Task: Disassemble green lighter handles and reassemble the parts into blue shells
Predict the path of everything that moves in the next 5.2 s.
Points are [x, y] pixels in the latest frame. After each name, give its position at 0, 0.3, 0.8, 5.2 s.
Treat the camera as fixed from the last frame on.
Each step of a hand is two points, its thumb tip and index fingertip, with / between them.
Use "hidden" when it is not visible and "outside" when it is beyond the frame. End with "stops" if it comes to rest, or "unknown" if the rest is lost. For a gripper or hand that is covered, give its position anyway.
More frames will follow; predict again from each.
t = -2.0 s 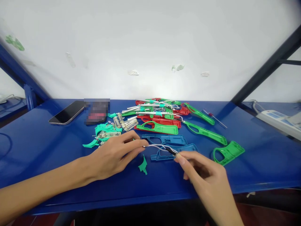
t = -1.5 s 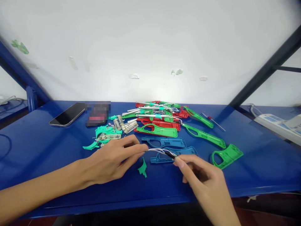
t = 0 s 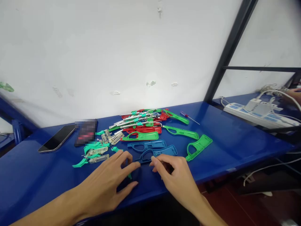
teal plastic trigger: [129, 175] [128, 166] [126, 154] [124, 154]
left hand: [133, 175]/[142, 165] [127, 155]/[132, 157] [122, 155]/[130, 151] [98, 136]/[103, 131]

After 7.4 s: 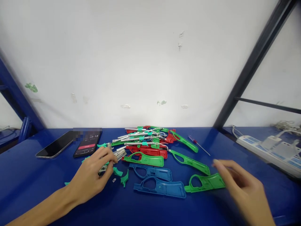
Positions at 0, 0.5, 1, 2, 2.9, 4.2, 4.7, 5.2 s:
metal lighter tube with teal fitting, white wires and black igniter: [143, 144] [144, 144] [144, 139] [132, 166] [133, 165] [131, 166] [130, 166] [132, 168]
left hand: [112, 159]/[117, 163] [110, 158]/[115, 164] [109, 159]/[118, 154] [120, 168]/[130, 162] [122, 171]/[131, 163] [121, 171]/[130, 163] [122, 171]/[132, 163] [122, 172]/[132, 164]
right hand: [212, 163]/[211, 167] [151, 145]/[152, 143] [152, 138]/[154, 138] [132, 170]/[134, 164] [135, 168]/[137, 164] [142, 165]/[139, 164] [140, 166]/[137, 164] [142, 165]/[140, 169]

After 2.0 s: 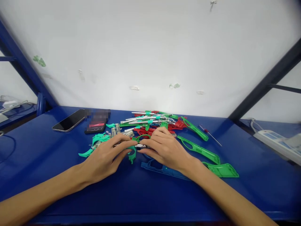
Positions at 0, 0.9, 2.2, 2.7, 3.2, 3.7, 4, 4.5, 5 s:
metal lighter tube with teal fitting, white wires and black igniter: [140, 146] [140, 145] [138, 146] [138, 146] [139, 149] [139, 148] [139, 147] [140, 151] [143, 161]
left hand: [127, 147]/[137, 143] [130, 150]/[138, 144] [129, 150]/[138, 143] [130, 150]/[139, 143] [129, 151]/[140, 145] [130, 152]/[140, 146] [129, 151]/[140, 144] [129, 154]/[140, 148] [131, 163]/[143, 159]
right hand: [140, 150]/[141, 145] [143, 148]/[144, 146] [150, 147]/[146, 145] [148, 147]/[145, 145] [149, 146]/[147, 150] [149, 146]/[147, 150] [146, 148]/[146, 144] [169, 127]/[162, 122] [174, 184]/[172, 163]

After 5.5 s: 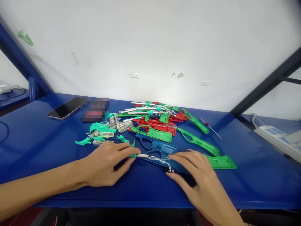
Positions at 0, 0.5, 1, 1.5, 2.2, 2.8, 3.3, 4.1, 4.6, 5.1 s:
metal lighter tube with teal fitting, white wires and black igniter: [142, 156] [142, 152] [143, 155] [143, 156] [142, 158] [142, 151] [136, 149] [130, 136] [133, 146] [135, 153]
blue lighter shell half: [166, 163] [164, 165] [164, 166] [165, 167] [163, 169] [163, 169] [167, 174] [162, 180] [159, 183] [161, 164]
left hand: [132, 156]/[141, 153] [131, 154]/[140, 151] [132, 156]/[141, 153] [132, 157]/[139, 156] [133, 158]/[139, 157] [129, 151]/[142, 148] [131, 151]/[134, 152] [121, 140]/[124, 142] [126, 147]/[133, 146] [130, 154]/[136, 154]
right hand: [170, 171]/[168, 159] [169, 174]/[168, 165] [172, 173]/[171, 164] [172, 175]/[169, 168] [175, 167]/[169, 153] [181, 165]/[173, 159] [183, 167]/[176, 163] unknown

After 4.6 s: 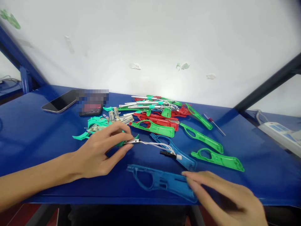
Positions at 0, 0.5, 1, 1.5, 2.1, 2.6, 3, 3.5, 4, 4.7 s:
metal lighter tube with teal fitting, white wires and black igniter: [134, 141] [137, 149] [136, 152] [137, 154] [138, 153] [139, 153] [139, 153] [139, 154] [140, 157] [140, 158]
blue lighter shell half: [162, 181] [164, 161] [162, 165] [162, 165] [162, 163] [162, 163] [162, 163] [163, 164] [163, 168] [162, 168]
left hand: [127, 143]/[134, 142] [131, 150]/[137, 150] [131, 152]/[137, 152] [130, 153]/[136, 154] [130, 152]/[137, 153] [130, 151]/[139, 151] [131, 151]/[140, 153] [129, 154]/[139, 153] [129, 156]/[139, 156] [130, 156]/[141, 156]
right hand: [192, 177]/[183, 177] [181, 172]/[178, 161] [180, 173]/[178, 164] [181, 172]/[178, 166] [181, 173]/[178, 165] [181, 172]/[178, 165] [181, 173]/[177, 167] [178, 170]/[176, 164] [168, 158]/[164, 151] [164, 160]/[165, 160]

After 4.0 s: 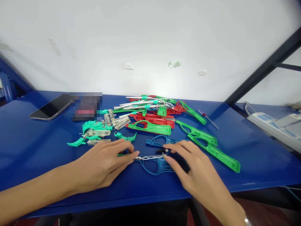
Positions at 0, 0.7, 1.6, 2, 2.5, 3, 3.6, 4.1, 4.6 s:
metal lighter tube with teal fitting, white wires and black igniter: [139, 158] [139, 159] [139, 160] [136, 160] [136, 159] [140, 162] [152, 156] [152, 154] [150, 155]
left hand: [128, 158]/[138, 157] [129, 158]/[140, 157] [127, 157]/[140, 157] [128, 160]/[138, 158] [132, 164]/[136, 161] [145, 172]/[147, 155] [149, 155]/[149, 159] [147, 152]/[149, 155] [147, 157]/[153, 152]
right hand: [167, 156]/[162, 149] [163, 159]/[163, 159] [177, 163]/[167, 164] [176, 168]/[162, 161] unknown

